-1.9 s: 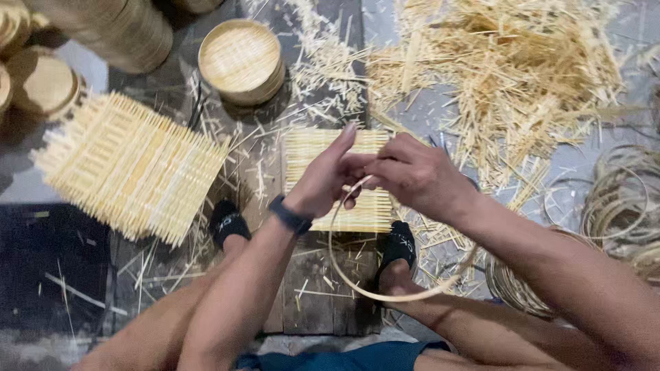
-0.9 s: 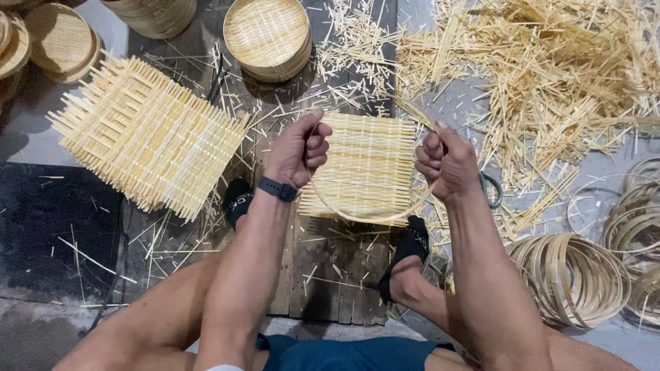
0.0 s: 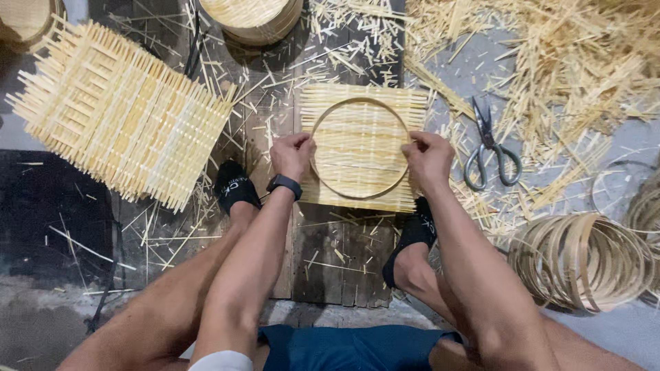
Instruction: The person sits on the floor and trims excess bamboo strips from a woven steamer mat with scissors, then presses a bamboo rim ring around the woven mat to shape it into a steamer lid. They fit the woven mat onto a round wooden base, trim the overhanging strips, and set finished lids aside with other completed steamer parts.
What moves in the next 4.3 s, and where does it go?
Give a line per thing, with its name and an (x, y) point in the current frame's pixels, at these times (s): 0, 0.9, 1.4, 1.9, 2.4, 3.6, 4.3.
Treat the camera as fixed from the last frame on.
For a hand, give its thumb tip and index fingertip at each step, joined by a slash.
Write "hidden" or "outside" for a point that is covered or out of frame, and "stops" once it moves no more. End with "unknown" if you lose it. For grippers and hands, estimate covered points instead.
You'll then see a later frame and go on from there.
left hand: (311, 138)/(307, 133) (313, 144)/(308, 139) (314, 149)/(309, 145) (363, 106)/(363, 99) (361, 108)/(363, 100) (350, 101)/(342, 118) (359, 161)/(366, 151)
right hand: (407, 145)/(413, 134) (405, 148)/(412, 142) (405, 150)/(410, 145) (331, 202)/(338, 159) (333, 196)/(330, 168) (385, 107)/(388, 133) (517, 151)/(530, 159)

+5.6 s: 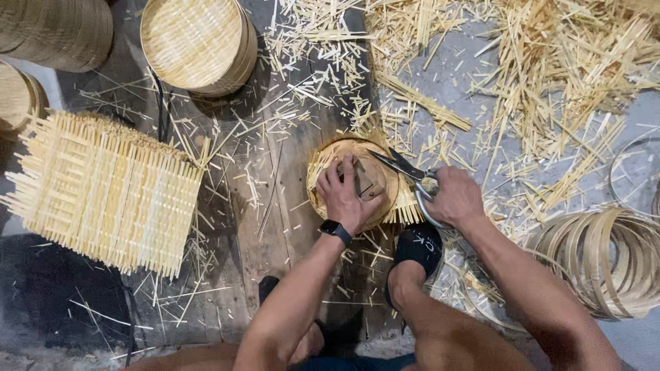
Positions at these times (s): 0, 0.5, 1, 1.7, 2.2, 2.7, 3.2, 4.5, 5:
round wooden mold with handle: (357, 180) (360, 184) (358, 187) (359, 188) (360, 188) (359, 189) (352, 191) stops
metal scissors: (418, 180) (426, 168) (412, 161) (419, 161) (415, 157) (404, 156) (403, 158) stops
left hand: (382, 195)/(349, 152) (378, 206)/(366, 156) (360, 216)/(374, 163) (370, 205)/(364, 157) (357, 211)/(371, 161) (382, 214)/(373, 168) (356, 226)/(374, 188) (346, 214)/(361, 170) (374, 207)/(351, 160)
right hand: (425, 193)/(445, 178) (440, 170)/(449, 163) (422, 175)/(443, 156) (431, 163)/(445, 153) (424, 171)/(442, 155) (413, 165)/(432, 142) (424, 163)/(434, 165) (421, 167)/(432, 162) (420, 174)/(430, 156)

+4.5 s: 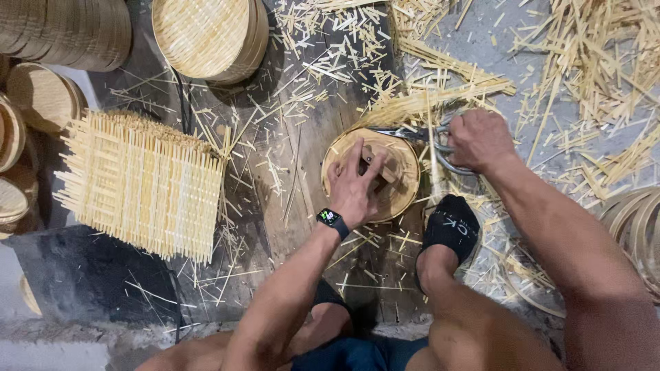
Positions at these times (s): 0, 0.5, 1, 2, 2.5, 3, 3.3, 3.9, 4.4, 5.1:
round wooden mold with handle: (372, 172) (372, 174) (374, 174) (371, 178) (371, 187) (371, 187) (371, 187) (373, 177) stops
metal scissors: (431, 138) (430, 139) (443, 153) (498, 98) (518, 116) (518, 116) (518, 116) (518, 116) (518, 116) (471, 171)
left hand: (371, 197)/(386, 150) (401, 189)/(373, 140) (403, 187)/(375, 139) (396, 201)/(391, 152) (378, 135)/(373, 133) (355, 122)/(352, 120) (332, 177)/(331, 175) (358, 209)/(362, 203) (343, 199)/(334, 193) (377, 211)/(386, 152)
right hand: (454, 142)/(466, 136) (453, 150)/(464, 129) (459, 157)/(472, 156) (483, 118)/(519, 121) (408, 169)/(413, 164) (412, 169)/(424, 162) (415, 187)/(416, 183) (412, 197)/(408, 199) (463, 159)/(469, 153) (471, 189)/(494, 167)

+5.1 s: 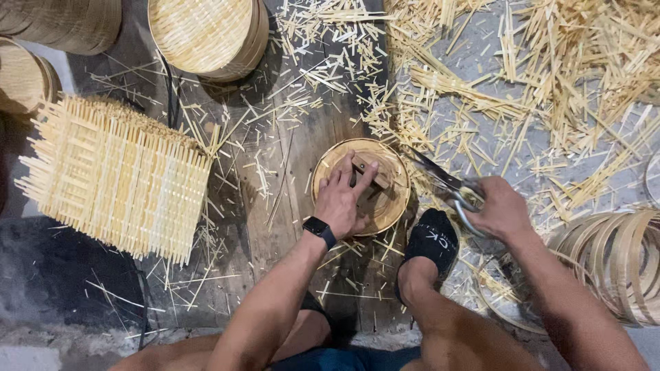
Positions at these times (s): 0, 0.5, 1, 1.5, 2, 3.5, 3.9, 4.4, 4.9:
bamboo rim ring: (361, 187) (360, 186) (365, 195) (361, 204) (331, 151) (200, 14) (213, 17) (213, 20) (220, 27)
woven bamboo mat: (361, 187) (360, 186) (365, 195) (361, 204) (331, 151) (199, 14) (212, 17) (214, 23) (221, 30)
round wooden mold with handle: (363, 183) (362, 183) (364, 199) (360, 205) (470, 147) (480, 172) (437, 179) stops
metal scissors: (454, 188) (458, 154) (474, 134) stops
left hand: (362, 220)/(376, 163) (362, 218)/(375, 165) (338, 153)/(336, 172) (316, 172)/(327, 192) (298, 186)/(305, 182) (227, 64)/(216, 42) (155, 45)/(179, 52) (166, 45)/(187, 46) (169, 40)/(198, 51)
right hand: (452, 205)/(473, 186) (456, 166)/(475, 170) (353, 236)/(383, 170) (348, 233)/(361, 177) (460, 164)/(513, 128) (461, 177)/(510, 137) (350, 62)/(368, 39) outside outside

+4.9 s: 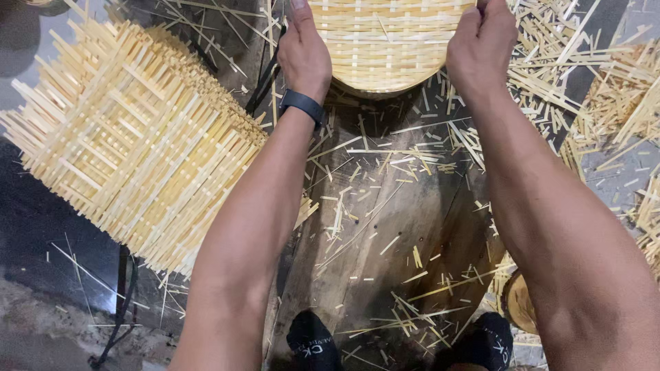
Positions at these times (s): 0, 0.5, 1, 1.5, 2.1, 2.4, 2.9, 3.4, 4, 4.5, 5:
bamboo rim ring: (384, 23) (382, 24) (395, 43) stops
woven bamboo mat: (384, 29) (382, 29) (397, 49) stops
round wooden mold with handle: (518, 301) (518, 301) (518, 301) (563, 288) (429, 247) (424, 245) hidden hidden hidden hidden hidden
woven bamboo mat: (134, 146) (134, 146) (134, 146) (134, 146) (134, 146) (196, 158) (448, 269) (433, 252) (450, 273) stops
left hand: outside/(311, 17) outside/(306, 1) outside (451, 267)/(442, 249) (358, 226)/(350, 200) (259, 221)/(247, 211) (394, 311)/(438, 305) (357, 226)/(346, 220) (325, 198)/(301, 177) (279, 177)/(249, 165) (547, 337)/(552, 296)
right hand: (473, 1)/outside outside (587, 324)/(608, 281) (558, 287)/(595, 276) (470, 264)/(462, 263) (480, 278)/(460, 283) (503, 275)/(488, 261) (470, 259)/(476, 256) outside outside outside

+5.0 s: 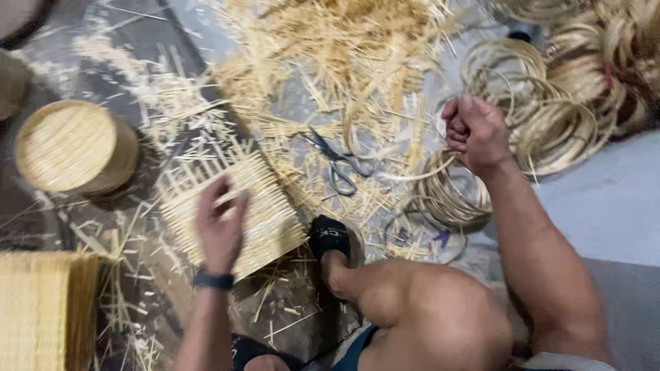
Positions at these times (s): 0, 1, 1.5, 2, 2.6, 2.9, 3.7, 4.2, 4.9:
bamboo rim ring: (423, 134) (294, 221) (286, 269) (212, 204) (225, 215) (246, 216) (246, 218) stops
bamboo rim ring: (379, 129) (291, 131) stops
left hand: (246, 195)/(228, 177) (246, 199)/(261, 184) (169, 200)/(218, 235) (119, 228)/(145, 224) (141, 220)/(158, 224) (192, 231)/(192, 230) (204, 236)/(200, 238) (208, 235)/(208, 241) (210, 236)/(207, 239)
right hand: (468, 98)/(451, 118) (267, 192)/(253, 164) (205, 239)/(198, 231) (262, 141)/(252, 162) (267, 162)/(264, 158) (278, 189)/(276, 177) (277, 193)/(282, 186) stops

